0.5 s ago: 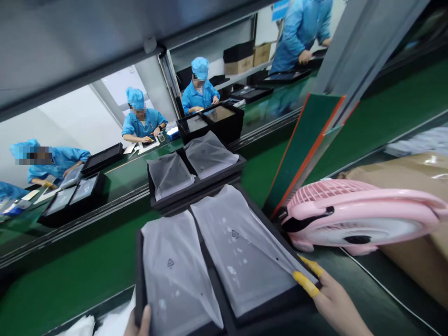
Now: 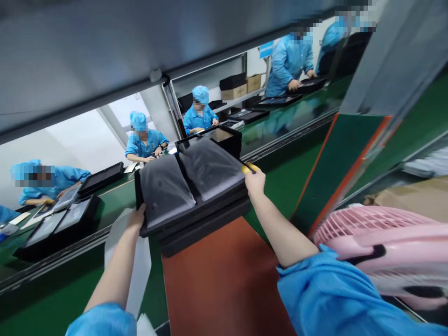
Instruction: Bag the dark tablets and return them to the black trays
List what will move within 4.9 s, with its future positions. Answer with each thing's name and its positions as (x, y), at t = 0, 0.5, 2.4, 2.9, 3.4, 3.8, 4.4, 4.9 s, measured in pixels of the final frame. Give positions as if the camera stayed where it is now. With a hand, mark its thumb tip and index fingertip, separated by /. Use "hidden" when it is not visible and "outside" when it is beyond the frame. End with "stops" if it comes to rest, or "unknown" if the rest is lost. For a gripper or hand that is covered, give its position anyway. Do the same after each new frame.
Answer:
black tray with two bagged tablets: (193, 187) (204, 192) hidden hidden (266, 170) (281, 169) stops
stack of black trays: (203, 222) (203, 222) hidden hidden (260, 204) (262, 199) stops
right hand: (242, 165)/(245, 159) (225, 257)/(221, 248) (207, 268)/(202, 247) (207, 269)/(201, 257) (203, 265)/(198, 262) (206, 269)/(199, 266) (209, 271)/(200, 268) outside

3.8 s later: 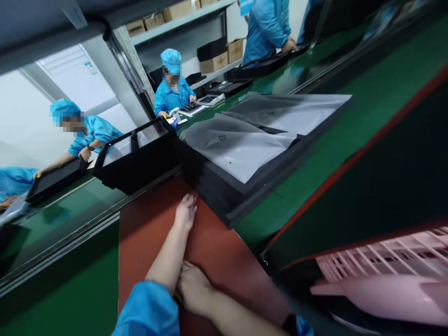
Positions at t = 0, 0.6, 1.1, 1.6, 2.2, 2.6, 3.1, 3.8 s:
left hand: (192, 200)/(191, 192) outside outside outside outside outside outside outside
right hand: (172, 289)/(165, 285) (173, 296)/(163, 290) outside outside outside outside unknown

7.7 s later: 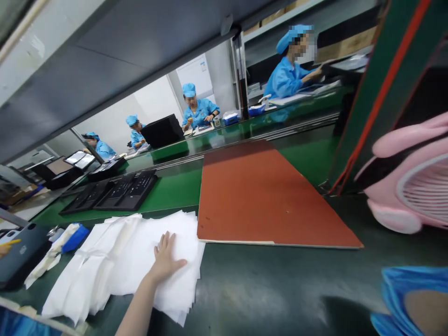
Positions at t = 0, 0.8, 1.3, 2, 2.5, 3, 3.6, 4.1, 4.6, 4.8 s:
black two-slot tray: (127, 191) (133, 191) (179, 188) (282, 217) (268, 217) (260, 218) stops
dark tablet: (138, 186) (146, 185) (195, 176) (296, 183) (280, 187) (282, 190) (282, 190) (281, 187) (287, 181) (298, 189)
dark tablet: (119, 189) (127, 188) (169, 182) (235, 193) (223, 202) (221, 198) stops
translucent white bag: (168, 261) (168, 261) (168, 261) (168, 261) (168, 261) (161, 257) (214, 290) (224, 286) (218, 286) (216, 287)
left hand: (183, 259)/(174, 235) (152, 200)/(147, 200) (202, 193)/(200, 193) (191, 225)/(190, 217) (189, 249)/(186, 247) (165, 238)/(167, 243) (259, 288)/(259, 293) (271, 300)/(272, 293) unknown

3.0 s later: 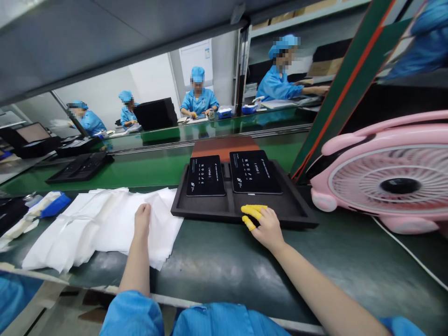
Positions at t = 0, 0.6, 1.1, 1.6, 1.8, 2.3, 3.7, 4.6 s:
dark tablet: (253, 173) (253, 173) (255, 174) (260, 169) (266, 171) (283, 237) hidden (232, 216)
translucent white bag: (143, 227) (191, 252) (198, 242) (192, 247) (190, 249) (177, 254) (214, 230) (235, 221)
left hand: (152, 205)/(153, 209) (224, 242)/(224, 246) (231, 252)/(233, 249) unknown
right hand: (246, 216)/(242, 211) (259, 205)/(252, 200) (245, 157)/(246, 150) (244, 139)/(250, 138) (253, 157)/(261, 147) (335, 239)/(335, 232) unknown

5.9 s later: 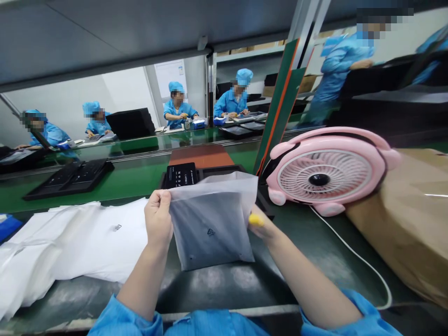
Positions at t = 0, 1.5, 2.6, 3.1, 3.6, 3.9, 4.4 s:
dark tablet: (211, 229) (233, 190) stops
dark tablet: (182, 175) (184, 184) (242, 207) (227, 226) (199, 242) (200, 233) (185, 234)
translucent white bag: (211, 224) (233, 188) stops
translucent white bag: (112, 239) (121, 232) (153, 259) (148, 263) (146, 235) (161, 225) (180, 231)
left hand: (168, 192)/(169, 201) (143, 221)/(145, 225) (188, 255)/(185, 254) (173, 243)/(174, 247) (157, 217)/(155, 223) (197, 249)/(196, 261) (190, 208)/(187, 201)
right hand: (238, 219)/(224, 205) (173, 157)/(178, 158) (275, 207)/(277, 202) (258, 231)/(262, 227) (218, 244)/(219, 243) (222, 232)/(222, 229) (203, 222)/(204, 220)

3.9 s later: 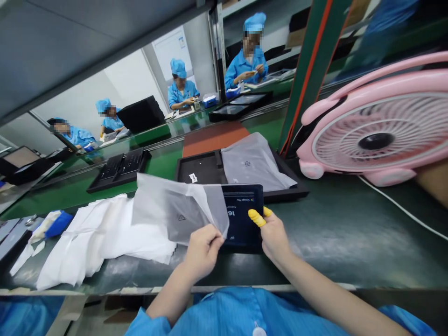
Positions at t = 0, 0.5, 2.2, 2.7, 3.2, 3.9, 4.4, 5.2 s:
black two-slot tray: (231, 173) (231, 173) (231, 173) (231, 173) (233, 176) (233, 143) (220, 133) (222, 133)
dark tablet: (253, 165) (253, 165) (253, 165) (253, 165) (254, 166) (248, 143) (236, 127) (237, 126)
dark tablet: (221, 217) (204, 218) (183, 170) (199, 178) (201, 178) (212, 142) (204, 134) (203, 135)
translucent white bag: (253, 163) (253, 163) (253, 163) (253, 163) (254, 164) (248, 142) (236, 125) (237, 125)
translucent white bag: (181, 211) (199, 216) (183, 167) (201, 176) (202, 177) (214, 140) (206, 131) (203, 132)
left hand: (220, 231)/(220, 243) (207, 192)/(203, 185) (165, 158)/(163, 159) (191, 175)/(187, 172) (211, 194)/(214, 194) (234, 167)/(228, 159) (231, 144)/(230, 141) (248, 148)/(242, 146)
right hand: (245, 213)/(246, 210) (223, 205)/(224, 202) (236, 199)/(230, 199) (220, 221)/(216, 217) (227, 220)/(224, 217) (234, 194)/(232, 197) (233, 197)/(230, 199) (233, 200)/(239, 204)

